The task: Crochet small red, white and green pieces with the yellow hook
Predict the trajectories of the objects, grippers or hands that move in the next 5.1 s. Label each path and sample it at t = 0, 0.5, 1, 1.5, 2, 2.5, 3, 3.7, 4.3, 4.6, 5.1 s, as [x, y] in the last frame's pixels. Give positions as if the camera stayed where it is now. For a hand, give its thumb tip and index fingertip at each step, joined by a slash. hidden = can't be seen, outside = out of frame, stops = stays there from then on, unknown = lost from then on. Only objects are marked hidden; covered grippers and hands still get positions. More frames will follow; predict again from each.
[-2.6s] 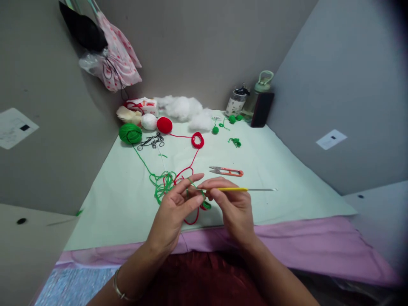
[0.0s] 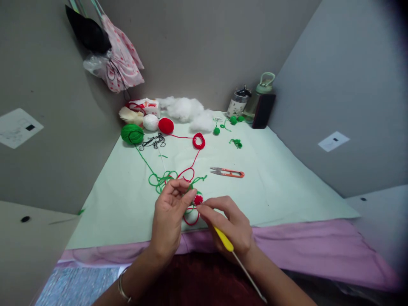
yellow crochet hook: [223, 238] [242, 209] [244, 199] [243, 201] [230, 187] [238, 185] [248, 182] [248, 191] [248, 197] [254, 191] [243, 182]
small red, white and green crochet piece: [198, 200] [205, 195] [206, 196] [204, 197] [209, 201] [246, 188] [232, 188] [218, 187] [214, 190] [210, 190] [206, 196]
left hand: [197, 188]/[187, 187] [205, 193]/[198, 190] [198, 189]/[193, 194] [200, 194]/[196, 199] [211, 205]/[201, 210] [182, 206]/[180, 210] [182, 158]/[190, 193] [216, 196]/[214, 191] [216, 196]/[211, 197] [212, 197]/[206, 201] [208, 200]/[198, 199]
right hand: [206, 216]/[194, 205] [214, 198]/[209, 196] [220, 194]/[216, 196] [217, 197]/[212, 197] [217, 191]/[210, 193] [249, 181]/[248, 180] [241, 179]/[234, 178] [232, 186]/[226, 185] [226, 189]/[221, 189] [235, 185]/[229, 186] [236, 179]/[229, 185]

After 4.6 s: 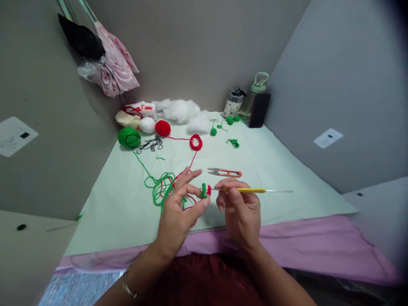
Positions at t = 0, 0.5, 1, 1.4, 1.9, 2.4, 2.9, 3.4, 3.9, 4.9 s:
yellow crochet hook: [249, 190] [238, 182] [236, 187] [241, 192] [189, 149] [192, 136] [186, 130] [223, 175] [237, 201] [232, 206]
small red, white and green crochet piece: [206, 191] [202, 198] [206, 202] [209, 205] [166, 169] [169, 159] [164, 156] [187, 188] [203, 194] [203, 212]
orange thread snips: [225, 172] [225, 172] [225, 172] [225, 172] [222, 171] [207, 174] [187, 184] [218, 168] stops
left hand: [209, 198]/[202, 202] [204, 201]/[194, 201] [207, 199]/[202, 197] [211, 198]/[208, 197] [172, 156]/[168, 168] [173, 147]/[171, 157] [165, 143]/[167, 154] [191, 168]/[191, 186] [203, 194]/[201, 191] [206, 204]/[203, 204]
right hand: [230, 185]/[224, 187] [231, 180]/[225, 186] [226, 186]/[219, 189] [216, 188]/[210, 190] [222, 171]/[219, 171] [203, 175]/[201, 178] [181, 189]/[184, 192] [203, 186]/[201, 161] [212, 191]/[204, 191] [205, 211]/[211, 209]

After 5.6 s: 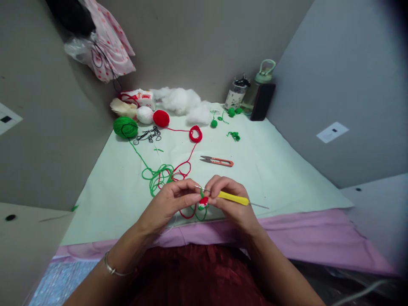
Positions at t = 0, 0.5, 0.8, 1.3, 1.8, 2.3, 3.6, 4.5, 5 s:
yellow crochet hook: [233, 198] [233, 198] [233, 197] [234, 194] [234, 191] [235, 193] [234, 191] [230, 206] [234, 207]
small red, white and green crochet piece: [203, 202] [203, 202] [204, 203] [206, 202] [208, 203] [206, 198] [204, 190] [202, 189] [200, 192]
left hand: [204, 197]/[203, 197] [200, 190]/[200, 191] [205, 195]/[203, 193] [200, 191]/[194, 196] [194, 195]/[195, 189] [193, 175]/[190, 170] [200, 193]/[202, 191] [194, 190]/[200, 185] [197, 187]/[199, 190]
right hand: [206, 200]/[213, 198] [207, 201]/[214, 200] [208, 201]/[215, 199] [210, 198]/[218, 197] [212, 197]/[219, 197] [211, 195]/[218, 196] [207, 189]/[212, 186] [202, 194]/[202, 190] [205, 194]/[198, 188]

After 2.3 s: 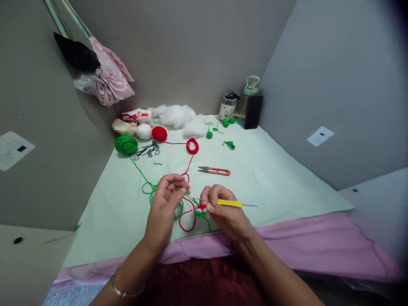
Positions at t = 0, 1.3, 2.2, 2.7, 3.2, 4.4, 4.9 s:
yellow crochet hook: [229, 203] [229, 201] [225, 216] [229, 217] [226, 211] [231, 222] [230, 222]
small red, white and green crochet piece: [202, 210] [200, 201] [198, 201] [196, 204] [197, 204] [199, 206] [201, 207]
left hand: [189, 188]/[186, 183] [196, 205]/[198, 202] [191, 202]/[196, 197] [193, 199]/[195, 202] [202, 205]/[189, 198] [199, 206]/[206, 189] [200, 203]/[199, 186]
right hand: [206, 207]/[214, 207] [203, 200]/[207, 197] [199, 206]/[198, 201] [201, 206]/[194, 200] [200, 204]/[199, 202] [203, 206]/[203, 210] [205, 212]/[198, 204]

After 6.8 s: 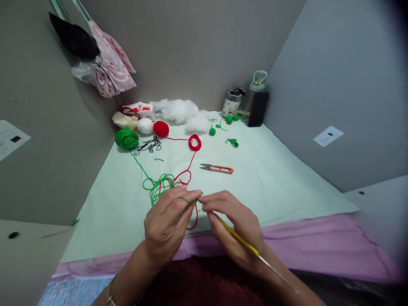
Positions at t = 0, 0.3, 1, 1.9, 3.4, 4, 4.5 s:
yellow crochet hook: [237, 235] [227, 249] [225, 246] [236, 242] [242, 251] [248, 240] [245, 242]
small red, white and green crochet piece: [195, 196] [195, 195] [198, 201] [195, 206] [199, 207] [202, 207] [204, 206]
left hand: [191, 201]/[202, 195] [192, 196]/[198, 189] [201, 200]/[200, 185] [197, 208]/[202, 184] [203, 207]/[203, 186] stops
right hand: [210, 213]/[200, 212] [205, 217]/[192, 210] [208, 215]/[197, 210] [213, 222]/[205, 222] [218, 229]/[210, 229] [217, 223]/[215, 225] [215, 230]/[215, 230]

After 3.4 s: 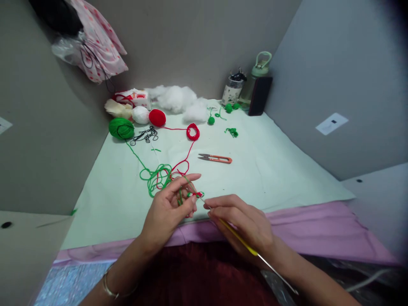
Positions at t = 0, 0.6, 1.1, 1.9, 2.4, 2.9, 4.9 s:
yellow crochet hook: [238, 237] [245, 227] [242, 229] [241, 217] [233, 235] [229, 248] [226, 245]
small red, white and green crochet piece: [196, 196] [199, 195] [201, 194] [204, 197] [202, 198] [197, 196] [203, 203]
left hand: [200, 196]/[200, 175] [201, 194]/[200, 178] [203, 196]/[199, 176] [205, 198]/[200, 175] [206, 201]/[195, 166] [201, 196]/[191, 170] [204, 202]/[205, 177]
right hand: [215, 217]/[206, 217] [214, 211]/[212, 213] [212, 217]/[211, 217] [210, 206]/[211, 207] [210, 211]/[197, 206] [208, 219]/[197, 210] [204, 217]/[187, 216]

